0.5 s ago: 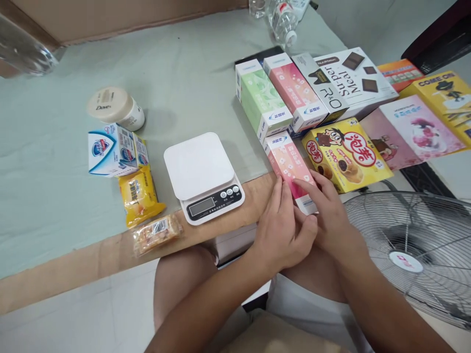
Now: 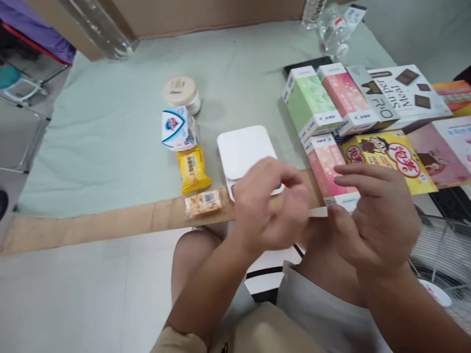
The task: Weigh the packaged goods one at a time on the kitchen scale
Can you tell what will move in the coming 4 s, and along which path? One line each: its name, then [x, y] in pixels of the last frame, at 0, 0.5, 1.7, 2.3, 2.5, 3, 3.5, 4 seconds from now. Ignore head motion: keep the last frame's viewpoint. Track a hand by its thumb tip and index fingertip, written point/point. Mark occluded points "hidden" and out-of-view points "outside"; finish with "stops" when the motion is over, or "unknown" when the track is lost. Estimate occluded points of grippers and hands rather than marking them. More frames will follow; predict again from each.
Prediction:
white and blue soap box: [178, 127] [178, 127] [255, 141] [253, 143] [254, 139] [390, 147] [364, 146] [360, 151]
left hand: [296, 181]/[302, 197] [153, 141]/[160, 135] [263, 149]/[256, 147] [249, 142]/[250, 145] [257, 142]/[256, 142] [363, 203]/[372, 191] [340, 203]/[354, 193] [338, 204]/[349, 193]
right hand: [322, 202]/[324, 181] [188, 159]/[182, 131] [270, 152]/[262, 143] [253, 163]/[252, 141] [258, 160]/[253, 139] [376, 167]/[391, 144] [350, 167]/[357, 149] [348, 172]/[357, 155]

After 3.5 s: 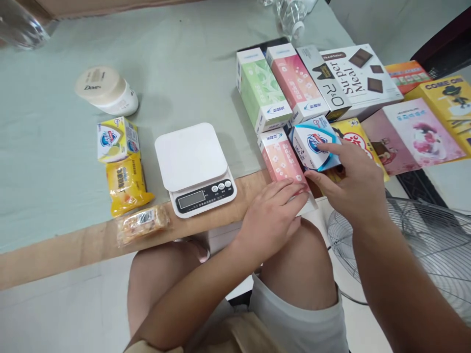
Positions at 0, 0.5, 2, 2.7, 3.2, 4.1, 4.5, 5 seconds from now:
white and blue soap box: [317, 144] [312, 150] [301, 155] stops
yellow and white soap box: [117, 139] [117, 139] [117, 139] [117, 139] [117, 139] [58, 114] [171, 150] [190, 154]
left hand: [295, 210]/[309, 197] [292, 211]/[304, 197] [292, 213]/[303, 197] [296, 224]/[301, 201] [64, 182]/[78, 176] [6, 170]/[63, 132] [165, 180]/[180, 162] [131, 181]/[146, 193]
right hand: [303, 169]/[310, 148] [301, 175]/[310, 155] [313, 176]/[309, 166] [310, 175]/[314, 166] [122, 184]/[118, 168] [78, 162]/[65, 145] [172, 160]/[180, 166] [179, 179]/[183, 153]

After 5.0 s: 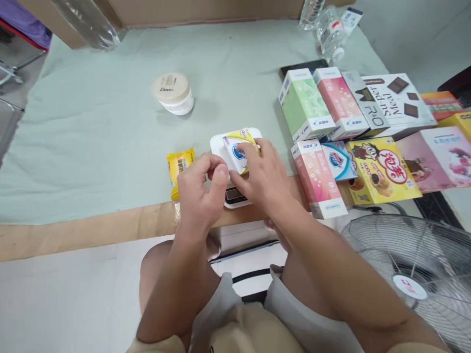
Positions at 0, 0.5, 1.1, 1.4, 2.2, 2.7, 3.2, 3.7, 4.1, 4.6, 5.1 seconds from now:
yellow and white soap box: [240, 150] [348, 150] [352, 153] [347, 151] [350, 155] stops
yellow soap packet: [180, 169] [180, 169] [180, 169] [180, 169] [180, 169] [175, 174] [211, 157] [239, 157] [236, 152] [273, 122] [274, 131]
left hand: [222, 164]/[224, 176] [225, 169]/[231, 182] [235, 160]/[241, 171] [239, 163]/[244, 173] [158, 176]/[160, 182] [173, 182]/[180, 177] [207, 187]/[208, 165] [230, 170]/[227, 163] [234, 159]/[238, 154] [253, 158]/[256, 145] [250, 156]/[258, 144]
right hand: [232, 170]/[237, 148] [337, 169]/[346, 150] [342, 165]/[351, 152] [337, 164]/[347, 152] [210, 203]/[203, 184] [165, 196]/[170, 181] [212, 182]/[207, 161] [235, 175]/[241, 152] [231, 172]/[234, 153] [269, 138]/[266, 124] [262, 137]/[257, 137]

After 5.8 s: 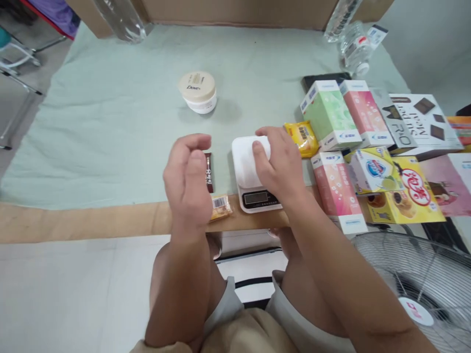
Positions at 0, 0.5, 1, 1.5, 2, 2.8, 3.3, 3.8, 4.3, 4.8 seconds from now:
brown cocoa snack packet: [208, 172] [194, 170] [223, 150] [256, 159] [266, 140] [301, 135] stops
clear-wrapped pastry snack: [219, 207] [219, 207] [219, 207] [219, 207] [219, 207] [219, 207] [204, 187] [215, 163] [228, 156] [289, 164]
left hand: [196, 146]/[213, 145] [175, 157]/[198, 174] [197, 163]/[226, 155] [240, 153]/[252, 161] [257, 159]/[265, 160] [231, 179]/[223, 167] [209, 196]/[203, 168] [220, 163]/[208, 153] [222, 167]/[233, 163] [309, 200]/[310, 188]
right hand: [255, 144]/[250, 137] [185, 176]/[178, 174] [221, 161]/[214, 157] [264, 167]/[260, 156] [272, 156]/[267, 143] [277, 152]/[274, 142] [260, 176]/[261, 163] [227, 183]/[226, 160] [228, 182]/[223, 160] [285, 186]/[284, 169]

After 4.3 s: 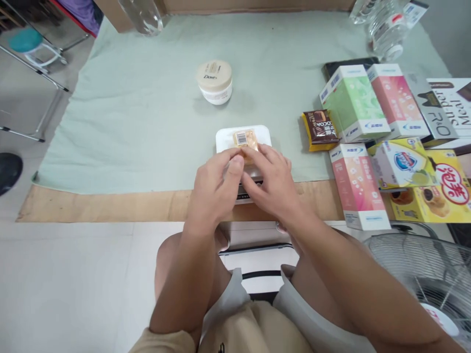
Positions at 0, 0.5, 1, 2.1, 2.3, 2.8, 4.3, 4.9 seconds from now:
clear-wrapped pastry snack: [246, 143] [307, 155] [325, 162] stops
Dove cream jar: [215, 81] [215, 81] [215, 81] [215, 81] [215, 81] [212, 82] [247, 142] [183, 126]
left hand: [241, 153]/[250, 152] [333, 188]/[331, 179] [339, 174]/[329, 181] [268, 137]/[268, 150] [227, 128]/[224, 121] [181, 114]/[200, 112] [250, 165]/[233, 110] [184, 135]/[135, 97]
right hand: [243, 170]/[239, 149] [301, 178]/[301, 160] [307, 188]/[304, 179] [269, 164]/[265, 160] [252, 148]/[250, 145] [209, 105]/[211, 62] [256, 147]/[264, 106] [195, 146]/[201, 112]

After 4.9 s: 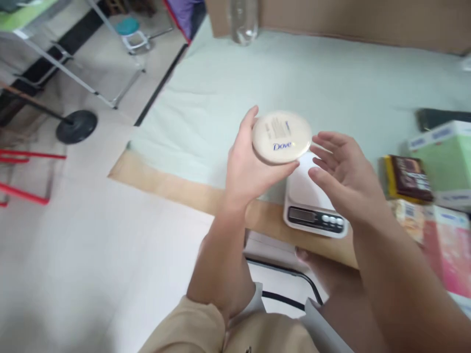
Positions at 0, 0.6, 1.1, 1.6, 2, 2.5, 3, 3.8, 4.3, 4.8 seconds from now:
Dove cream jar: [281, 139] [133, 163] [120, 156] stops
yellow cream puff box: outside outside outside outside outside outside outside outside hidden [432, 186]
left hand: [300, 154]/[259, 108] [132, 161]/[92, 169] [82, 169]/[18, 167] [464, 220]/outside outside outside outside outside unknown
right hand: [302, 166]/[309, 133] [114, 160]/[116, 162] [141, 154]/[151, 150] outside outside outside outside outside unknown

